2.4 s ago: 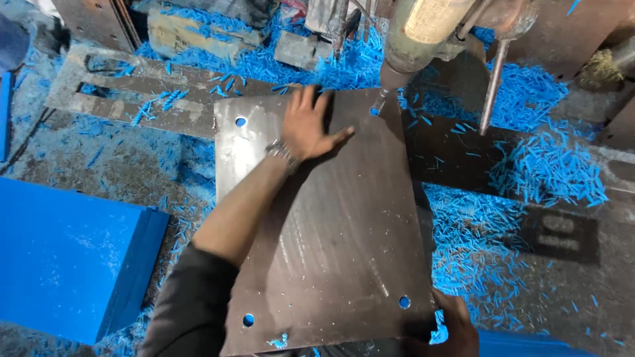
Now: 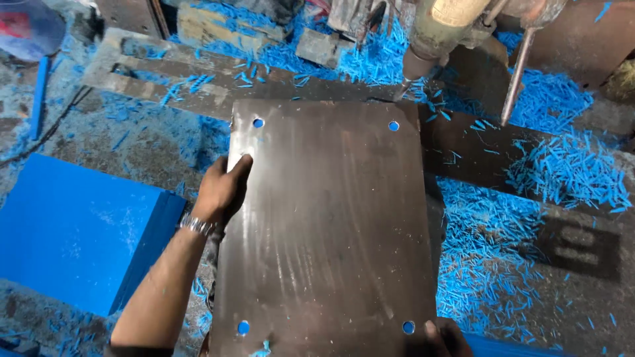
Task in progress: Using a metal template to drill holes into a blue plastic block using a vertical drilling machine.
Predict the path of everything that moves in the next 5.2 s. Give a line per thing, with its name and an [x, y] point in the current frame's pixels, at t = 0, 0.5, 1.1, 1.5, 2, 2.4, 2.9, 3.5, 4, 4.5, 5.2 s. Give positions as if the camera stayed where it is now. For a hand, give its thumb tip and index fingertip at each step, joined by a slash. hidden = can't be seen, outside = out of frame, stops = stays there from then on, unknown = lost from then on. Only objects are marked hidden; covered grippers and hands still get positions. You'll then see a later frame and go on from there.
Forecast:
metal template with four corner holes over a blue plastic block: [325, 228] [328, 236] [343, 216] [345, 220] [361, 222] [352, 224] [343, 219] [344, 227] [342, 224] [340, 230] [333, 233]
left hand: [247, 161]/[223, 163] [248, 171]/[225, 178] [263, 152]/[249, 158] [262, 160]/[258, 162] [281, 162]/[269, 160] [276, 162]/[276, 159] [266, 164]/[241, 162] [381, 145]/[355, 109] [381, 140]/[355, 101] [392, 143]/[369, 96] [388, 146]/[367, 109]
right hand: [430, 330]/[428, 332] [439, 332]/[438, 335] [450, 305]/[454, 300] [453, 311]/[452, 312] [467, 356]/[460, 351] [458, 352]/[451, 350] [454, 352]/outside [452, 346]/[442, 345] [449, 344]/[447, 332] [452, 347]/[449, 341] [450, 348]/[447, 338]

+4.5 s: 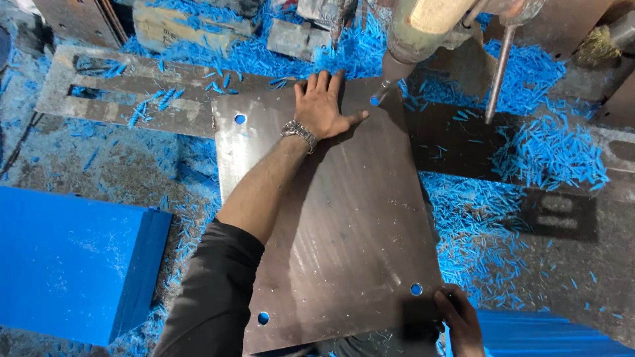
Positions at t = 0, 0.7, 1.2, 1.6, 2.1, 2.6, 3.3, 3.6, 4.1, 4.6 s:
drill press feed lever with black knob: [500, 73] [500, 73] [500, 73] [500, 73] [500, 73] [529, 74] [548, 74] [542, 75] [524, 79] [518, 77]
left hand: [366, 114]/[338, 68] [362, 117]/[338, 82] [373, 123]/[339, 71] [376, 122]/[341, 70] [376, 121]/[346, 72] [376, 122]/[343, 71] [374, 121]/[340, 71] stops
right hand: [440, 298]/[437, 294] [439, 299]/[435, 291] [434, 295]/[430, 294] [448, 275]/[450, 281] unknown

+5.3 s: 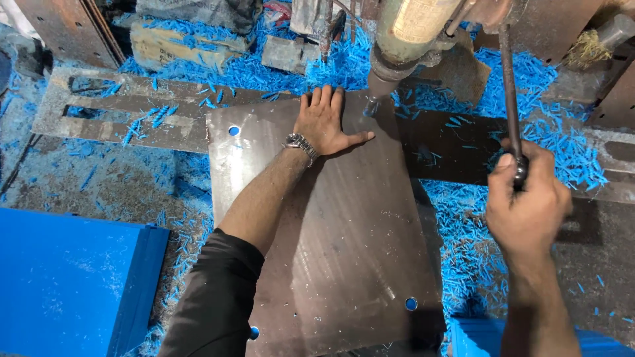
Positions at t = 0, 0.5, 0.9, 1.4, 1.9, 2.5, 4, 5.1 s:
drill press feed lever with black knob: [511, 99] [499, 98] [501, 101] [490, 98] [484, 102] [479, 99] [466, 85] [464, 68]
right hand: [503, 160]/[512, 144] [490, 161]/[500, 145] [487, 159]/[494, 146] [476, 158]/[483, 151] [463, 153]/[476, 147] [455, 149]/[468, 143] [441, 127]/[453, 124] [434, 103]/[448, 103]

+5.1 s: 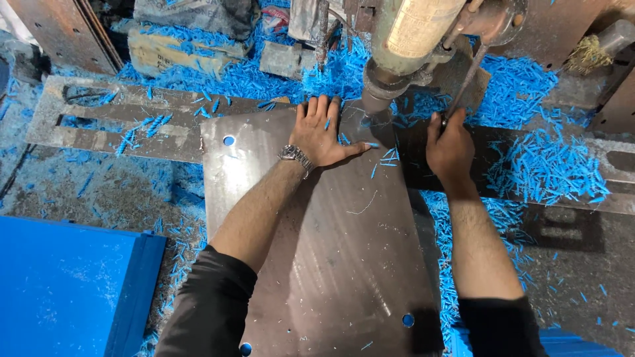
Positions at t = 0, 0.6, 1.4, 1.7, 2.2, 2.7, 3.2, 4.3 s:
drill press feed lever with black knob: [464, 84] [461, 81] [462, 66] [457, 62] [460, 57] [461, 52] [461, 50] [473, 40]
right hand: [434, 118]/[449, 118] [434, 105]/[452, 100] [432, 87]/[458, 79] [431, 79]/[457, 69] [434, 71]/[463, 56] [446, 69]/[457, 51] [463, 48]/[454, 45] [432, 40]/[431, 31]

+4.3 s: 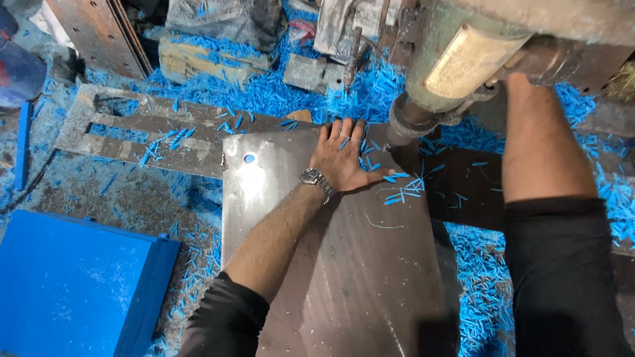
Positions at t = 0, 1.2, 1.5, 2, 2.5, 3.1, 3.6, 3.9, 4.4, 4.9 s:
metal template with four corner holes over a blue plastic block: [329, 260] [325, 278] [315, 287] [325, 289] [274, 275] [253, 289] [257, 284] [264, 285] [299, 306] [315, 270]
drill press feed lever with black knob: [512, 63] [544, 181] stops
left hand: [390, 181]/[359, 124] [390, 195]/[358, 141] [431, 239]/[398, 196] outside outside/[164, 351] [128, 333]/[138, 330] [127, 325]/[138, 315] [132, 318]/[132, 310] [165, 290]/[171, 276] [187, 248]/[188, 237]
right hand: [465, 60]/[465, 50] [600, 260]/[568, 241] [534, 301]/[518, 298] [423, 337]/[437, 335] outside [381, 300]/[395, 274] [376, 294]/[387, 268] [373, 313]/[395, 282] outside/[427, 351] outside/[446, 323]

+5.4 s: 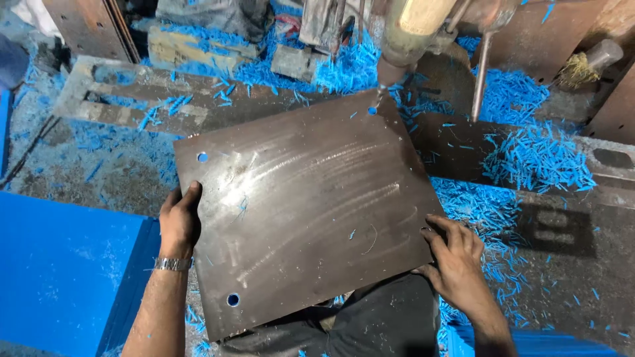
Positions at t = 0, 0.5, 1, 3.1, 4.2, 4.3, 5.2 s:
drill press feed lever with black knob: [481, 76] [481, 76] [481, 76] [543, 42] [508, 75] [508, 73] [502, 78]
left hand: [191, 182]/[191, 181] [192, 183]/[187, 181] [353, 136]/[324, 92] [379, 131]/[342, 87] stops
right hand: [417, 266]/[423, 229] [419, 266]/[428, 228] [410, 269]/[426, 229] [596, 103]/[591, 86] [522, 135]/[530, 131] [522, 134]/[534, 127] [507, 140]/[519, 132]

